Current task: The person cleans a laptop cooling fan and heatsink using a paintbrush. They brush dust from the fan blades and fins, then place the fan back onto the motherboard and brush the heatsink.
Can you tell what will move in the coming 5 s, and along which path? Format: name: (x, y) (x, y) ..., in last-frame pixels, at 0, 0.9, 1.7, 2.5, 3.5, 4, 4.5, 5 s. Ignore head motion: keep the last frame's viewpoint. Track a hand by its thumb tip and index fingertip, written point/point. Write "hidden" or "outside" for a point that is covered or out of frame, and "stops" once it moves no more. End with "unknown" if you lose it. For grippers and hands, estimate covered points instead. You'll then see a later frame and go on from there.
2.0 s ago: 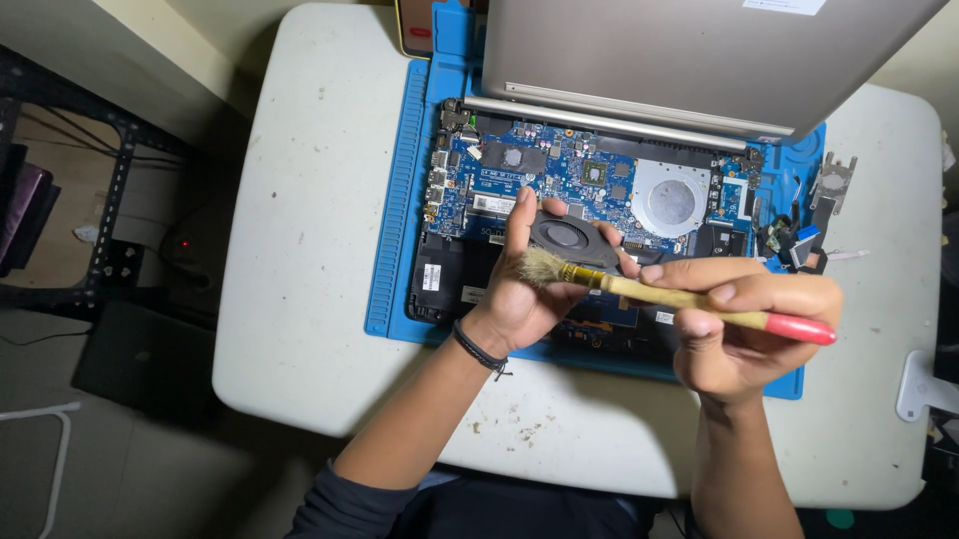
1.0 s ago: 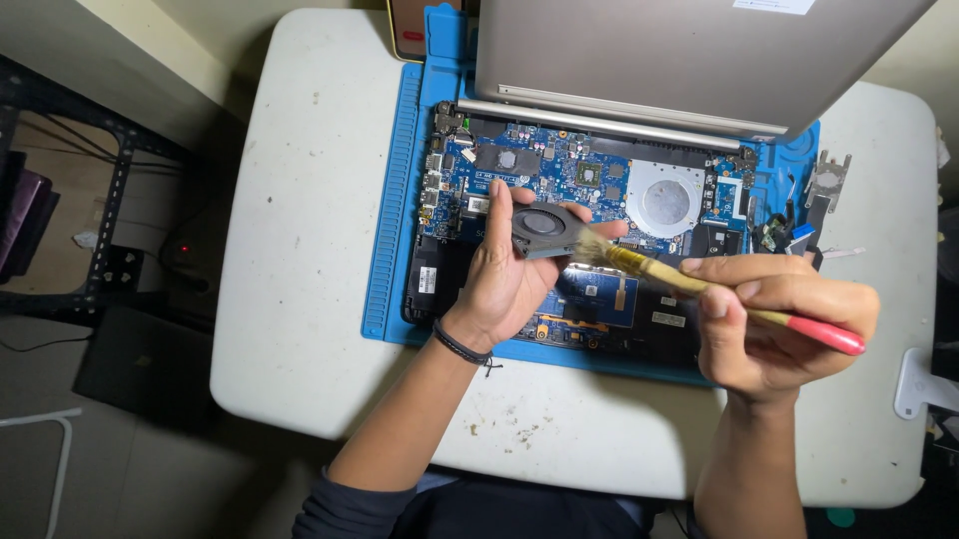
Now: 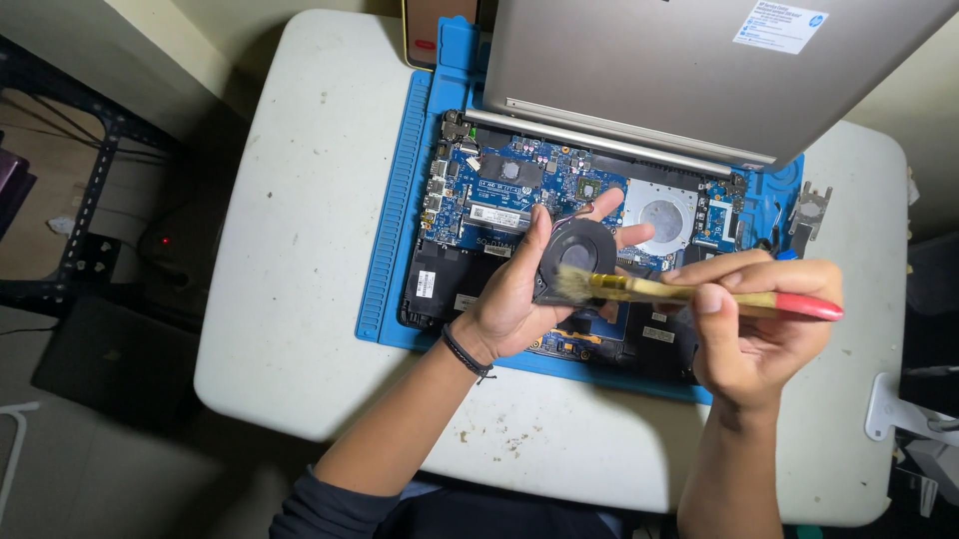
laptop cooling fan: (575, 259) (581, 247) (567, 244) (568, 242) (586, 260) (590, 262) (593, 268) (588, 259)
red-tipped wooden paintbrush: (697, 295) (764, 243) (676, 298) (717, 274) (752, 270) (749, 299) (718, 288) (760, 289)
left hand: (540, 206)/(617, 191) (581, 251)/(568, 185) (536, 217)/(582, 185) (540, 215)/(600, 191) (553, 220)/(617, 222) (560, 222)/(630, 236) (567, 235)/(633, 245) (558, 231)/(612, 241)
right hand: (709, 280)/(739, 284) (814, 245)/(840, 245) (688, 302)/(724, 300) (728, 262)/(765, 268) (757, 264)/(786, 275) (745, 282)/(773, 307) (710, 276)/(751, 285) (769, 271)/(806, 291)

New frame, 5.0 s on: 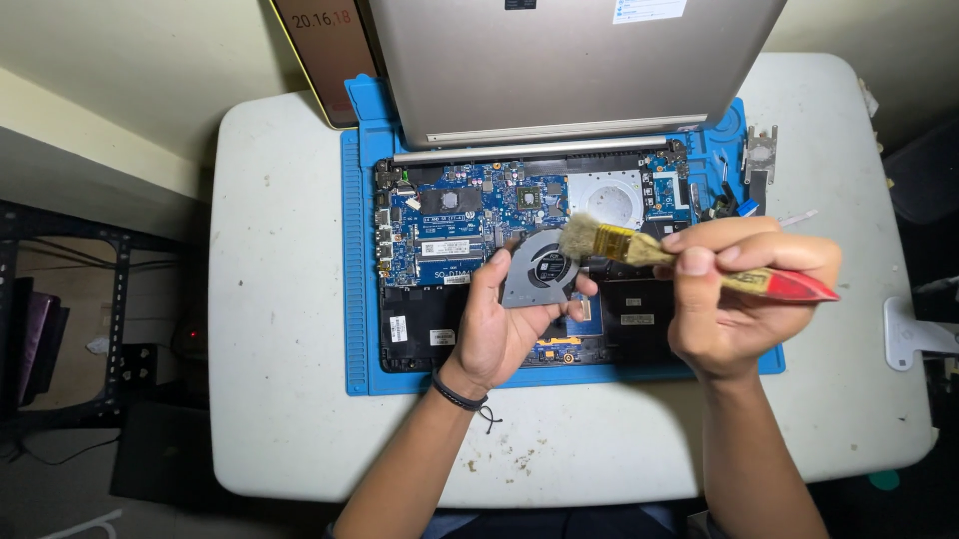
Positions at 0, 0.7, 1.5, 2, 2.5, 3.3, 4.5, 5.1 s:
red-tipped wooden paintbrush: (697, 265) (743, 222) (708, 257) (723, 252) (716, 242) (747, 225) (715, 224) (718, 242)
left hand: (505, 251)/(559, 246) (531, 281)/(549, 251) (545, 274)/(542, 260) (549, 276)/(548, 258) (547, 284)/(546, 268) (555, 293)/(554, 284) (537, 272)/(516, 244) (541, 272)/(542, 250)
right hand: (700, 245)/(741, 257) (763, 223)/(811, 212) (734, 239)/(761, 234) (757, 233)/(787, 228) (747, 216)/(770, 213) (794, 195)/(803, 193) (750, 198)/(767, 196) (753, 222)/(781, 216)

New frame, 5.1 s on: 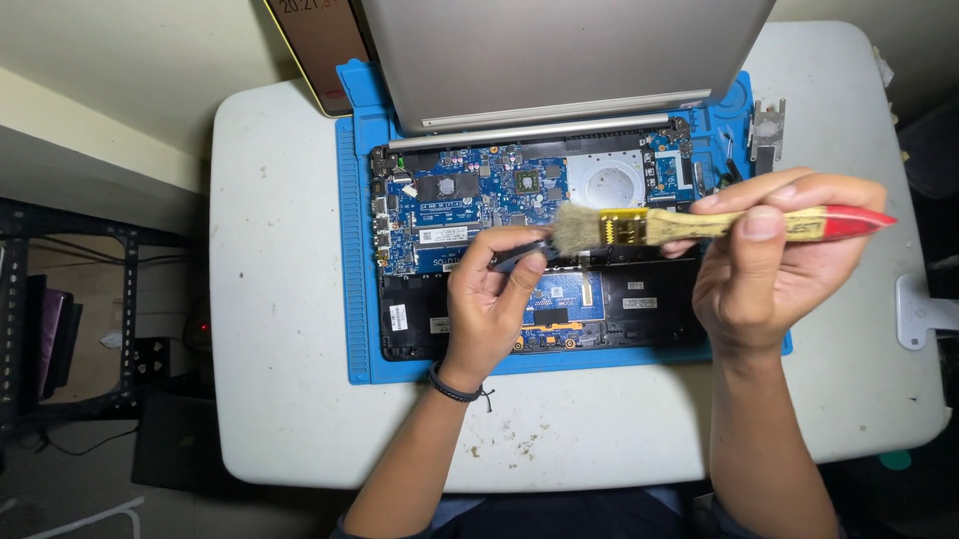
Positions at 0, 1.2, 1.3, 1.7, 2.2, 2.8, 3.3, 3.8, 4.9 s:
laptop cooling fan: (521, 253) (519, 241) (520, 244) (522, 258) (540, 253) (546, 255) (548, 262) (547, 258) (532, 253)
red-tipped wooden paintbrush: (719, 226) (711, 218) (693, 218) (610, 262) (644, 264) (648, 267) (677, 245) (639, 272) (663, 264)
left hand: (537, 261)/(538, 237) (502, 243)/(492, 222) (505, 247)/(492, 224) (468, 226)/(516, 221) (486, 217)/(574, 218) (497, 222)/(587, 221) (502, 224)/(593, 244) (499, 223)/(587, 223) (481, 220)/(548, 211)
right hand: (756, 204)/(786, 196) (728, 195)/(764, 200) (708, 203)/(741, 202) (615, 265)/(640, 262) (639, 246)/(666, 248) (647, 254)/(666, 246) (677, 235)/(709, 234) (640, 257)/(660, 251) (658, 249)/(668, 248)

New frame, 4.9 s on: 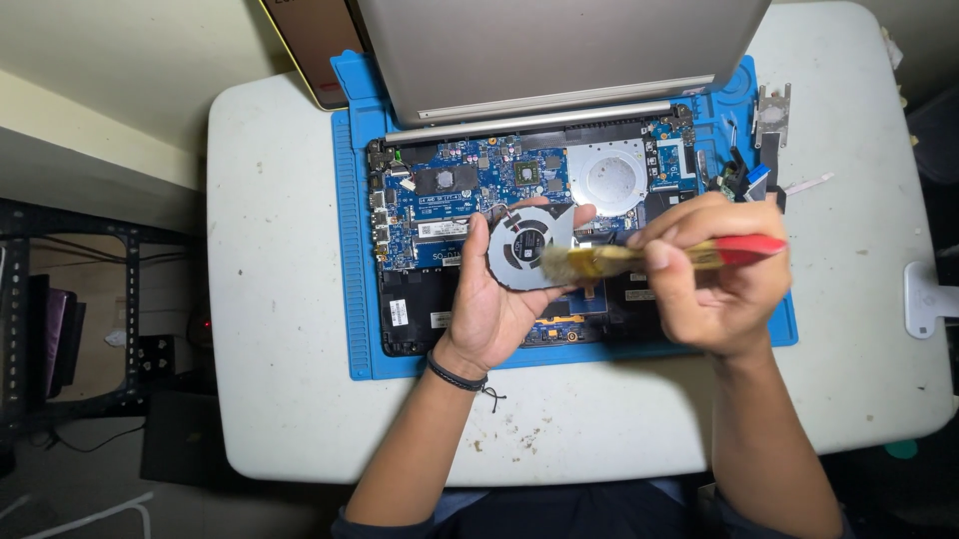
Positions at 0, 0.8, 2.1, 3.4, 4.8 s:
laptop cooling fan: (529, 247) (520, 245) (526, 261) (534, 268) (554, 258)
red-tipped wooden paintbrush: (662, 258) (706, 243) (660, 227) (677, 237) (723, 227)
left hand: (477, 215)/(545, 204) (534, 249)/(521, 234) (487, 213)/(581, 232) (514, 232)/(589, 216) (542, 255)/(562, 207)
right hand: (658, 242)/(668, 241) (722, 228)/(755, 225) (677, 218)/(708, 211) (687, 220)/(719, 216) (745, 215)/(784, 208)

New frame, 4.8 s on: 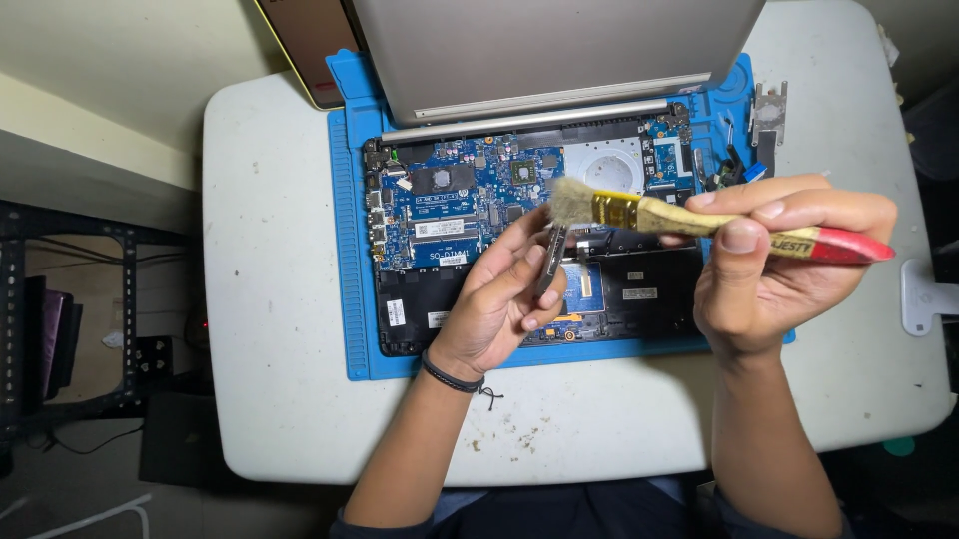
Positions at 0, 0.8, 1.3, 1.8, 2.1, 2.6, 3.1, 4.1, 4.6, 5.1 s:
laptop cooling fan: (551, 258) (537, 241) (538, 241) (549, 230) (549, 227) (562, 239) (526, 244) (528, 255) stops
red-tipped wooden paintbrush: (719, 226) (688, 256) (697, 232) (657, 231) (679, 240) (656, 230) (682, 224) (636, 250) (648, 249) (675, 255)
left hand: (539, 255)/(559, 206) (528, 251)/(542, 199) (526, 244)/(535, 191) (526, 244)/(519, 183) (521, 238)/(520, 183) (530, 246)/(531, 187) (509, 232)/(537, 191) (493, 224)/(563, 190) (493, 222)/(569, 197) (500, 230)/(577, 205)
right hand: (742, 214)/(780, 206) (715, 251)/(737, 245) (728, 217)/(759, 211) (655, 230)/(688, 228) (668, 225)/(695, 232) (657, 228)/(686, 224) (710, 199)/(736, 199) (638, 250)/(656, 245) (642, 248)/(656, 251) (667, 236)/(680, 242)

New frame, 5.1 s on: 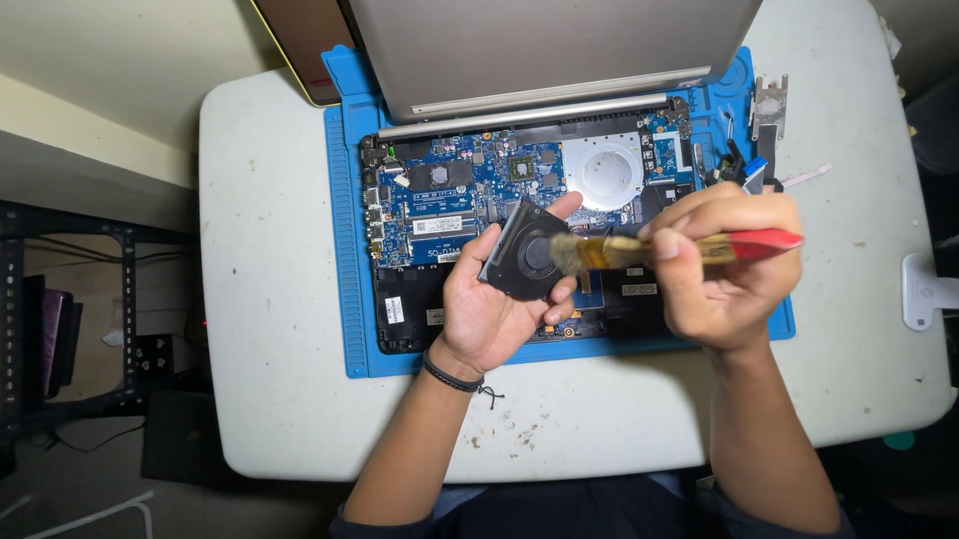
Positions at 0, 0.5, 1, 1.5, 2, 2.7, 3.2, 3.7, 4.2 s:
laptop cooling fan: (529, 252) (533, 263) (535, 250) (535, 261) (543, 271) (538, 260) (533, 261) (523, 256) (521, 263)
red-tipped wooden paintbrush: (674, 249) (679, 239) (713, 219) (725, 225) (701, 248) (733, 212) (645, 235) (659, 230) (665, 224)
left hand: (498, 225)/(575, 199) (477, 227)/(583, 256) (561, 263)/(577, 257) (553, 283)/(520, 303) (560, 286)/(571, 274) (556, 278)/(558, 280) (488, 232)/(555, 187) (473, 214)/(550, 182) (465, 215)/(551, 182)
right hand: (666, 229)/(679, 235) (683, 232)/(713, 226) (729, 221)/(761, 204) (737, 226)/(750, 220) (738, 250)/(758, 230) (747, 197)/(782, 187) (652, 229)/(677, 215) (652, 221)/(680, 220) (668, 219)/(701, 208)

